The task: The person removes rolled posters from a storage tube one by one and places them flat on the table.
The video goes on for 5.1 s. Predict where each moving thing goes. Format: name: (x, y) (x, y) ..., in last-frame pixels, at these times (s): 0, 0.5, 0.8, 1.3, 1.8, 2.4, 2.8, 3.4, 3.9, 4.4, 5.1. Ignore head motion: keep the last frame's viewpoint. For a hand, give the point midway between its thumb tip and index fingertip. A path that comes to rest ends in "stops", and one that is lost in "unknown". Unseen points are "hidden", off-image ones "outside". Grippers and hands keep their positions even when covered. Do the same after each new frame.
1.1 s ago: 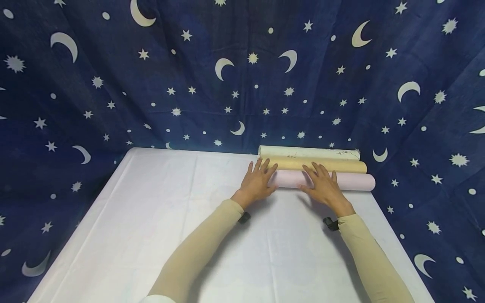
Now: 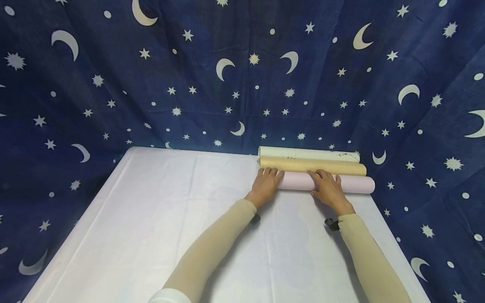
pink storage tube: (318, 182) (319, 183) (318, 184) (310, 187) (291, 192) (280, 193) stops
left hand: (281, 179) (278, 179) (276, 181) (264, 185) (248, 192) (238, 193) (236, 190) (215, 188) (220, 189) stops
right hand: (313, 182) (312, 183) (310, 184) (300, 188) (283, 192) (273, 193) (270, 192) (240, 191) (235, 191) stops

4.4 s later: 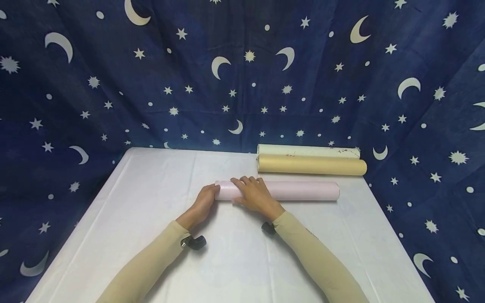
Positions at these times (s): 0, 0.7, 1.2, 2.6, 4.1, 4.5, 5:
pink storage tube: (277, 191) (278, 191) (280, 192) (292, 193) (307, 192) (311, 193) (317, 192)
left hand: (221, 187) (222, 189) (223, 190) (213, 188) (198, 186) (193, 185) (188, 184)
right hand: (233, 190) (233, 191) (236, 192) (249, 191) (263, 190) (267, 190) (272, 189)

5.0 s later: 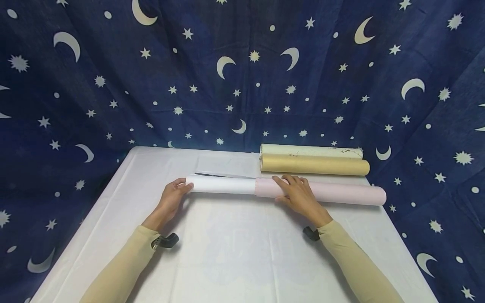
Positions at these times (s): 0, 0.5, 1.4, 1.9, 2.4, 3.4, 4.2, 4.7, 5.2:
pink storage tube: (321, 192) (325, 193) (331, 192) (330, 190) (322, 180) stops
glossy photo poster with white back: (221, 184) (222, 184) (219, 182) (210, 179) (210, 180) (238, 185) (248, 197) (246, 180) (235, 170)
left hand: (192, 183) (188, 183) (176, 182) (167, 182) (165, 183) (192, 170) (206, 171) (201, 155) (227, 172)
right hand: (276, 188) (280, 189) (288, 185) (287, 185) (283, 180) (292, 170) (272, 195) (270, 186) (253, 183)

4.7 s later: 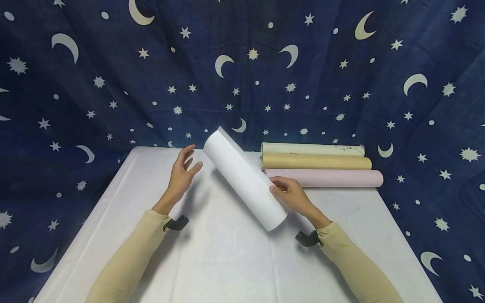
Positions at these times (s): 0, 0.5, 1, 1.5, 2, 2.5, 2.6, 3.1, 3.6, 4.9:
glossy photo poster with white back: (246, 179) (234, 170) (236, 170) (245, 186) (244, 181) (244, 178) (244, 179) (245, 180) (245, 181) (237, 181)
left hand: (200, 155) (226, 172) (224, 172) (230, 182) (224, 182) (214, 179) (214, 178) (213, 179) (215, 182) (206, 183)
right hand: (269, 186) (253, 182) (234, 194) (235, 197) (268, 178) (274, 178) (274, 178) (277, 178) (277, 180) (269, 180)

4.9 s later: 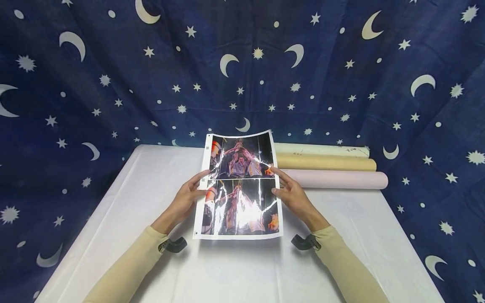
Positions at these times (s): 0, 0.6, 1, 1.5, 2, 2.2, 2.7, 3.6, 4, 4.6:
glossy photo poster with white back: (240, 180) (231, 181) (219, 178) (206, 176) (193, 175) (188, 173) (182, 173) (177, 173) (175, 175) (172, 176)
left hand: (209, 182) (199, 180) (189, 177) (176, 176) (165, 172) (160, 172) (156, 172) (149, 173) (151, 169) (146, 157)
right hand: (273, 180) (261, 181) (250, 178) (236, 176) (222, 175) (217, 175) (212, 175) (205, 177) (203, 174) (204, 168)

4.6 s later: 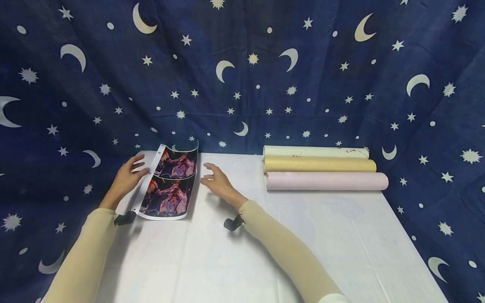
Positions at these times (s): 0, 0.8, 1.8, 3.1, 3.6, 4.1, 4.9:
left hand: (145, 162) (171, 157) (216, 162) (254, 164) (261, 165) (266, 164) (272, 156)
right hand: (203, 172) (230, 163) (272, 164) (304, 163) (303, 161) (301, 165) (306, 162)

